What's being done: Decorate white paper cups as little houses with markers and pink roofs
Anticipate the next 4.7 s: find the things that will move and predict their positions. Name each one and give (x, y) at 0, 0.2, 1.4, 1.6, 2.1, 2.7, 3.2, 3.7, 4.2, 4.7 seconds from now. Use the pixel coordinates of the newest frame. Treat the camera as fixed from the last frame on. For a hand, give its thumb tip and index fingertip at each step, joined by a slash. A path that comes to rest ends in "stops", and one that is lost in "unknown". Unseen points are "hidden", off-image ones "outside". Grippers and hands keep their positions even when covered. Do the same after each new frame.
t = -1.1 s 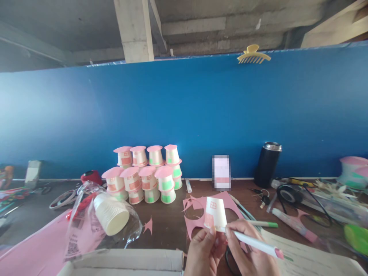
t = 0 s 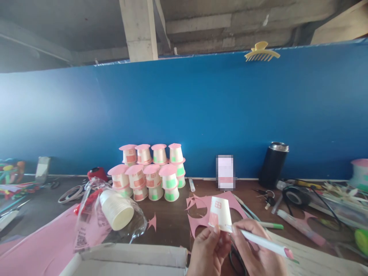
white marker with pink end: (262, 242) (262, 240) (254, 238) (253, 238) (256, 238) (256, 235) (255, 236) (254, 238) (252, 238) (256, 236)
right hand: (234, 229)/(233, 232) (235, 228)/(235, 233) (231, 229)/(234, 238) (231, 229)/(235, 240) (232, 228)/(235, 237) (233, 227)/(236, 236) (232, 227)/(237, 240) (231, 228)/(234, 237) stops

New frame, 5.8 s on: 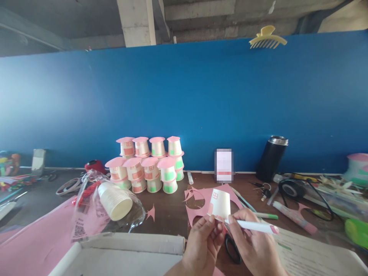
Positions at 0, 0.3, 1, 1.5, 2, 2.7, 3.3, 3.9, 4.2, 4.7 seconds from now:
white marker with pink end: (252, 225) (253, 225) (252, 226) (254, 225) (254, 225) (259, 231) (254, 226) (257, 232) (252, 230) (252, 229)

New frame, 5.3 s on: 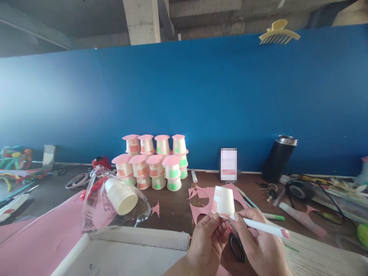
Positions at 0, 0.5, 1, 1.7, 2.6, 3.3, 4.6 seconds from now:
white paper cup with pink door and windows: (223, 202) (223, 203) (220, 200) (221, 200) (213, 203) stops
white marker with pink end: (259, 225) (269, 219) (262, 196) (244, 201) (248, 199) (253, 200) (243, 206)
left hand: (218, 213)/(219, 216) (219, 214)/(218, 217) (220, 213)/(220, 217) (221, 213)/(222, 218) (226, 216)/(220, 212) (231, 230)/(237, 223) (222, 223)/(227, 223)
right hand: (235, 217)/(237, 223) (243, 213)/(243, 212) (252, 192)/(258, 211) (239, 203)/(244, 212) (242, 200)/(249, 214) (247, 198)/(249, 210) (233, 206)/(231, 208)

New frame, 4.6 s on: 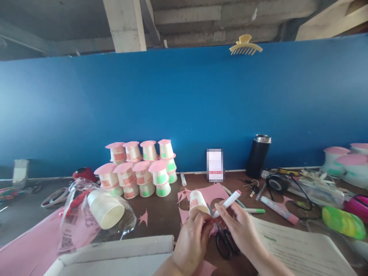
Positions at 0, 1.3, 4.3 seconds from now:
white marker with pink end: (227, 204) (226, 202) (257, 199)
left hand: (208, 223)/(213, 222) (208, 223)/(212, 219) (202, 235)/(207, 235)
right hand: (217, 205)/(216, 207) (217, 201)/(222, 218) (225, 219)/(227, 226)

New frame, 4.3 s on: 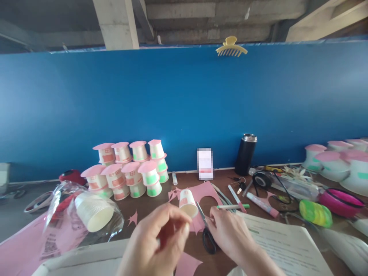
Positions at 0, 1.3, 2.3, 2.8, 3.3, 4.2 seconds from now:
white paper cup with pink door and windows: (187, 204) (160, 203) (154, 210) stops
black-handled scissors: (207, 229) (233, 204) (237, 203) stops
pink paper sheet with round cutouts: (198, 204) (198, 204) (194, 207) (192, 209) (196, 190) (196, 213)
left hand: (182, 234)/(188, 233) (150, 215)/(151, 221) (143, 220)/(145, 208) unknown
right hand: (212, 216)/(213, 222) (237, 206)/(237, 207) (212, 211)/(209, 216) (198, 227)/(195, 231) (210, 201)/(207, 200) (215, 201)/(215, 203)

